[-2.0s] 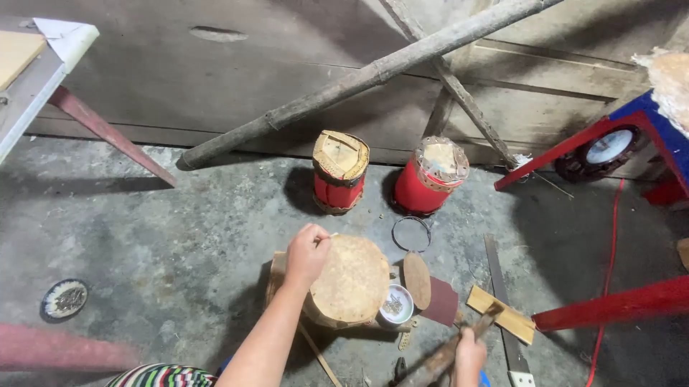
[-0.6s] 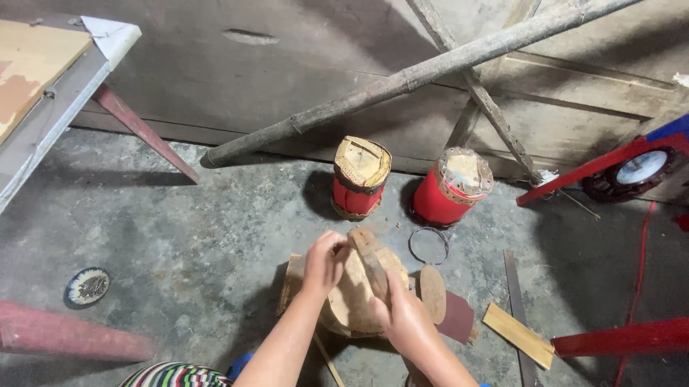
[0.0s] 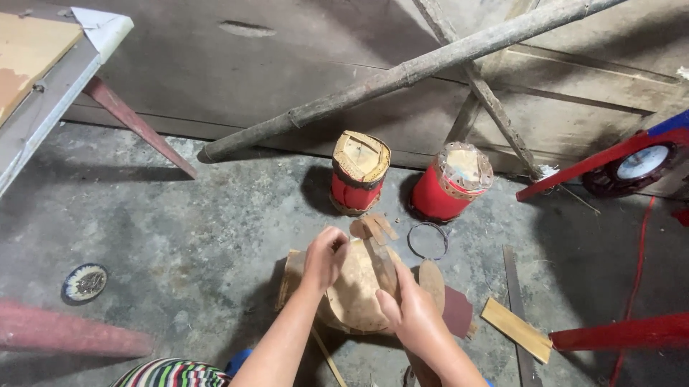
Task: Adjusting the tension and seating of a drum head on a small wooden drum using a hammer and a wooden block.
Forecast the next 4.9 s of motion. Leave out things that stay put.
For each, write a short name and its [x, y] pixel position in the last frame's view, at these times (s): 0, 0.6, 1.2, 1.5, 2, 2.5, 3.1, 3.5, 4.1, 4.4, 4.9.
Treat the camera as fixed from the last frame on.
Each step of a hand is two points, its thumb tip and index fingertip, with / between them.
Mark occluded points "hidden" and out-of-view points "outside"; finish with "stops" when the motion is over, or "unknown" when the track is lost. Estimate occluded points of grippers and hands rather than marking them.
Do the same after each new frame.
claw hammer: [388, 274] [386, 274] [382, 279] [383, 277] [381, 279] [414, 278] [469, 320] [449, 346] [444, 354] stops
left hand: [342, 248]/[343, 253] [340, 250]/[339, 255] [347, 249]/[344, 256] [344, 250]/[344, 254] [346, 249]/[344, 256] [346, 247]/[344, 251] [347, 247]/[354, 243] [346, 246]/[350, 250] [346, 246]/[349, 250] [331, 251]/[338, 249] [324, 251]/[326, 256]
right hand: [379, 291]/[391, 252] [377, 293]/[389, 251] [377, 300]/[382, 269] [379, 298]/[388, 261] [375, 299]/[381, 271] [405, 293]/[410, 270] [460, 319]/[471, 320] [436, 364]/[457, 353] [408, 303]/[414, 285] [400, 287]/[402, 270] [381, 268]/[389, 251]

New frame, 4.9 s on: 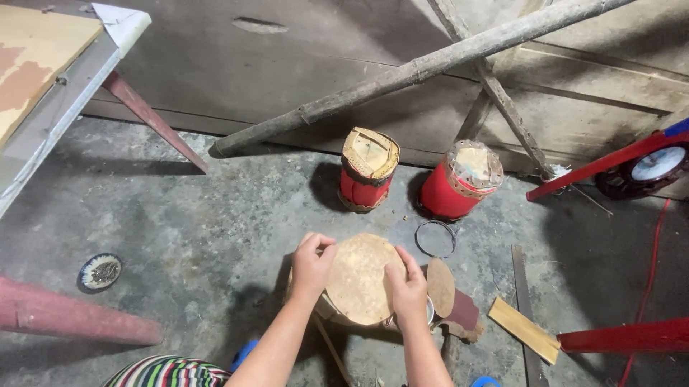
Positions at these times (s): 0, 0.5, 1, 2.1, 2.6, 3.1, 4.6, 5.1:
right hand: [389, 264]/[397, 248] [389, 265]/[394, 249] [388, 266]/[392, 250] [347, 249]/[345, 248] [354, 245]/[357, 247] [353, 246]/[357, 247] [501, 323]/[499, 326] [439, 369]/[466, 360]

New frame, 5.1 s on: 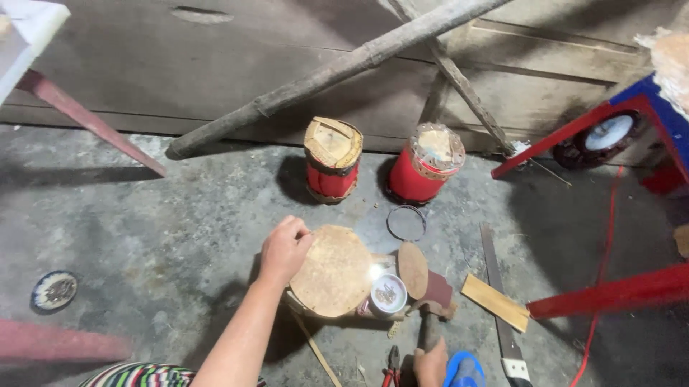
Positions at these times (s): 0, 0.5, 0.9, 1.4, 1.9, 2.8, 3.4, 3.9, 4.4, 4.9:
claw hammer: [430, 335] [437, 278] [324, 265] [318, 263] [316, 268] [312, 267] [315, 263] [314, 266] [319, 263] [322, 264]
left hand: [307, 237]/[302, 243] [309, 235]/[303, 245] [309, 235]/[304, 243] [308, 232]/[303, 244] [308, 237]/[307, 244] [312, 235]/[309, 244] [318, 229]/[303, 246] [311, 240]/[304, 245] stops
right hand: [418, 348]/[443, 336] [438, 270]/[445, 277] [346, 281]/[360, 233] [339, 283]/[352, 232] [334, 287]/[345, 239] [342, 286]/[346, 233] [338, 285]/[348, 231] [336, 290]/[344, 239] [343, 285]/[350, 231] [344, 286]/[354, 234]

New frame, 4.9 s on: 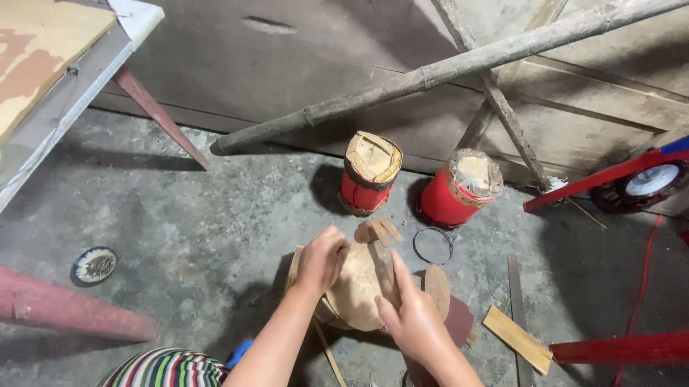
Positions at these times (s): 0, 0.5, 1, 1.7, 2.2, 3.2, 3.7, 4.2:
claw hammer: [389, 277] [387, 277] [386, 276] [382, 279] [382, 277] [394, 288] [400, 293] [400, 292]
left hand: [342, 249]/[340, 258] [338, 249]/[342, 254] [344, 248]/[344, 253] [345, 250]/[346, 250] [347, 250]/[347, 253] [348, 247]/[348, 243] [342, 244]/[343, 248] [358, 240]/[359, 247]
right hand: [380, 300]/[393, 249] [378, 301]/[391, 250] [376, 297]/[390, 249] [380, 304]/[387, 252] [378, 302]/[386, 249] [385, 309]/[396, 259] [388, 310]/[406, 268] [390, 308]/[407, 268]

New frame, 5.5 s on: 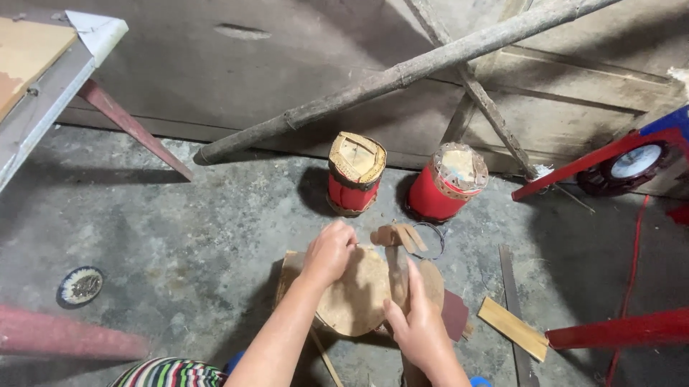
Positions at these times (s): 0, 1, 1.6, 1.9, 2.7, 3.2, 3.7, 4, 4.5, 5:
claw hammer: [401, 283] [390, 285] [390, 283] [383, 282] [383, 282] [390, 284] [391, 284] [389, 285] stops
right hand: [388, 301]/[410, 258] [380, 299]/[395, 260] [382, 298]/[397, 258] [376, 301]/[389, 257] [375, 300]/[388, 258] [382, 298]/[399, 261] stops

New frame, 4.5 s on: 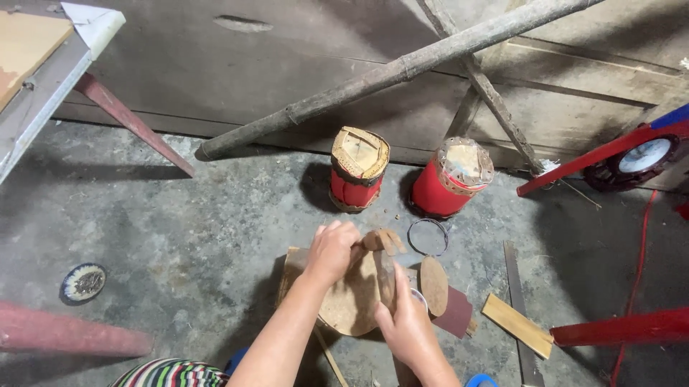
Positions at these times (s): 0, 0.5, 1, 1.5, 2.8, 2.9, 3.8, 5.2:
claw hammer: [388, 284] [389, 283] [398, 282] [406, 280] [400, 288] [406, 287] [472, 377] [471, 375]
left hand: [349, 246]/[351, 254] [353, 245]/[353, 254] [345, 253]/[346, 250] [349, 249]/[360, 247] [348, 251]/[357, 246] [347, 251]/[356, 248] [360, 245]/[361, 253] [307, 268]/[312, 268]
right hand: [380, 304]/[396, 261] [381, 303]/[397, 257] [385, 301]/[406, 258] [393, 297]/[417, 258] [388, 297]/[407, 263] [393, 295]/[413, 263] [470, 371]/[497, 376] [398, 279]/[387, 290]

